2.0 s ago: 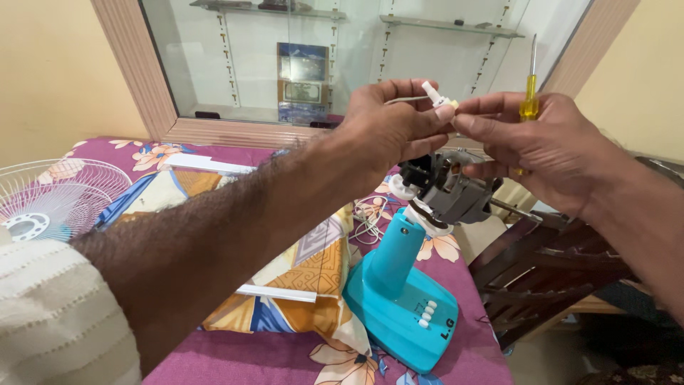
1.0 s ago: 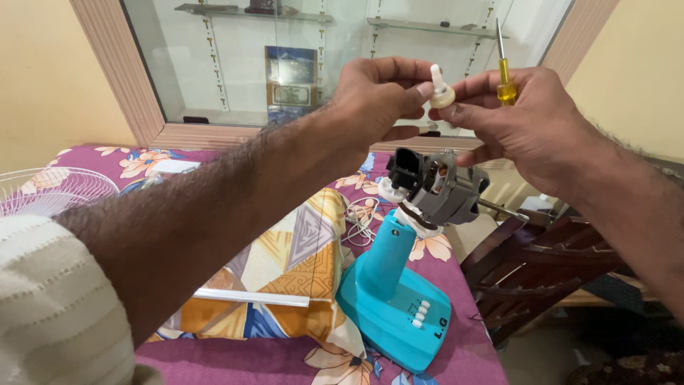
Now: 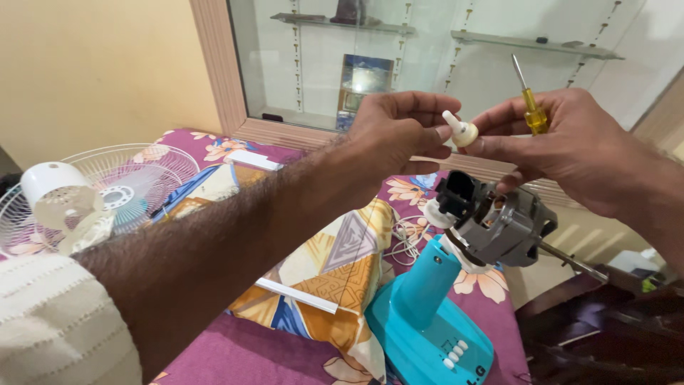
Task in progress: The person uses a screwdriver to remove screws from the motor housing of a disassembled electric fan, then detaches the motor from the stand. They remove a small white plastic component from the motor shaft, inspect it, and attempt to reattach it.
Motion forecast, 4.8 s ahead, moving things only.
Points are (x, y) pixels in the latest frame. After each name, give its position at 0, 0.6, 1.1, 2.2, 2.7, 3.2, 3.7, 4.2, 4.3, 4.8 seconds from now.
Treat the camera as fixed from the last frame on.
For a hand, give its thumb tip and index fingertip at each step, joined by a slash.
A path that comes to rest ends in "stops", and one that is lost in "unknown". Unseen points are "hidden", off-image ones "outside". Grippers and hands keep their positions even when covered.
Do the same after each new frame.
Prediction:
small white plastic gear with shaft: (462, 132) (461, 131) (476, 133) (485, 142) (498, 149) (508, 161) (498, 167) (491, 171) (489, 170) (484, 175)
yellow-handled screwdriver: (534, 114) (528, 107) (549, 111) (565, 120) (583, 127) (597, 139) (580, 142) (561, 137) (558, 137) (539, 141)
left hand: (447, 126)/(456, 109) (454, 133)/(453, 112) (465, 126)/(468, 117) (470, 138)/(473, 129) (476, 148)/(481, 139) (472, 150)/(487, 135) (454, 166)/(461, 153) (456, 169)/(461, 163) (453, 170)/(461, 166) (453, 170)/(460, 169)
right hand: (477, 142)/(469, 135) (482, 141)/(474, 135) (502, 145)/(495, 137) (513, 156)/(510, 150) (522, 162)/(523, 156) (533, 169)/(531, 165) (517, 171)/(523, 173) (507, 172)/(512, 168) (508, 175)/(515, 169) (500, 175)/(504, 174)

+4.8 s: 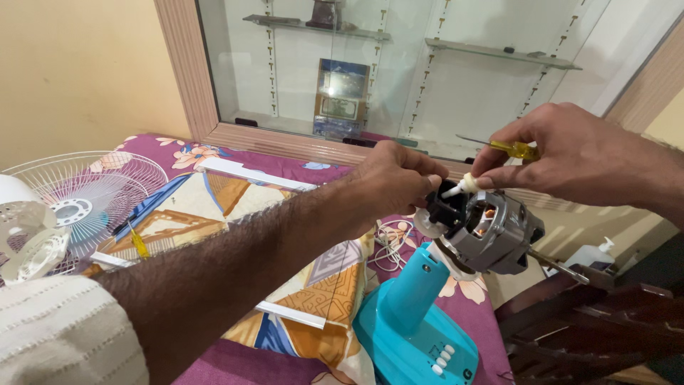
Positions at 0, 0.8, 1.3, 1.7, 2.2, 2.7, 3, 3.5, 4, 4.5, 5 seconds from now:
small white plastic gear with shaft: (466, 184) (460, 183) (451, 186) (451, 186) (450, 186) (450, 186) (450, 185) (456, 176) (473, 152) (468, 149) (459, 148)
yellow-handled screwdriver: (517, 151) (499, 145) (485, 147) (485, 150) (485, 154) (477, 155) (485, 152) (498, 136) (546, 126) (535, 133) (519, 138)
left hand: (437, 179)/(443, 177) (440, 180)/(448, 180) (437, 177)/(446, 176) (439, 178)/(448, 180) (440, 222)/(456, 190) (443, 219)/(453, 184) (444, 218)/(449, 186) (441, 221)/(449, 188) (449, 216)/(450, 185) (450, 158)/(445, 154) (454, 142)/(447, 132)
right hand: (482, 184)/(485, 182) (473, 184)/(477, 174) (457, 185)/(461, 175) (459, 185)/(459, 178) (453, 190)/(448, 182) (458, 184)/(461, 183) (455, 187)/(446, 183) (459, 177)/(455, 169) (502, 150)/(490, 152) (485, 150)/(474, 150) (477, 162)/(470, 165)

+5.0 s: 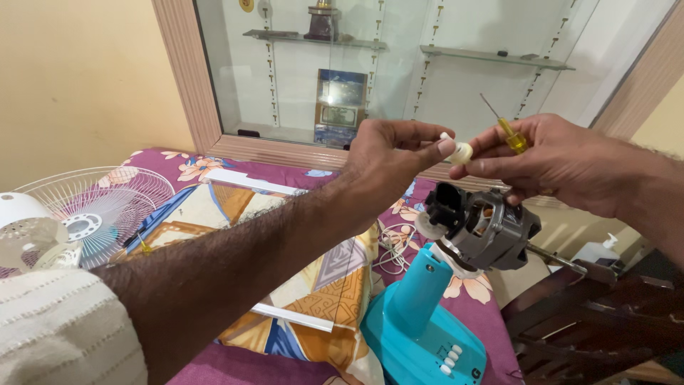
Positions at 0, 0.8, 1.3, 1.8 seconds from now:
small white plastic gear with shaft: (457, 151) (455, 178) (460, 168) (452, 179)
yellow-handled screwdriver: (514, 140) (530, 144) (513, 148) (527, 142)
left hand: (452, 146)/(445, 137) (456, 162)/(457, 154) (462, 154)/(461, 145) (456, 164)/(457, 158)
right hand: (475, 164)/(469, 167) (480, 175)/(474, 166) (461, 191)/(459, 179) (482, 177)/(470, 166)

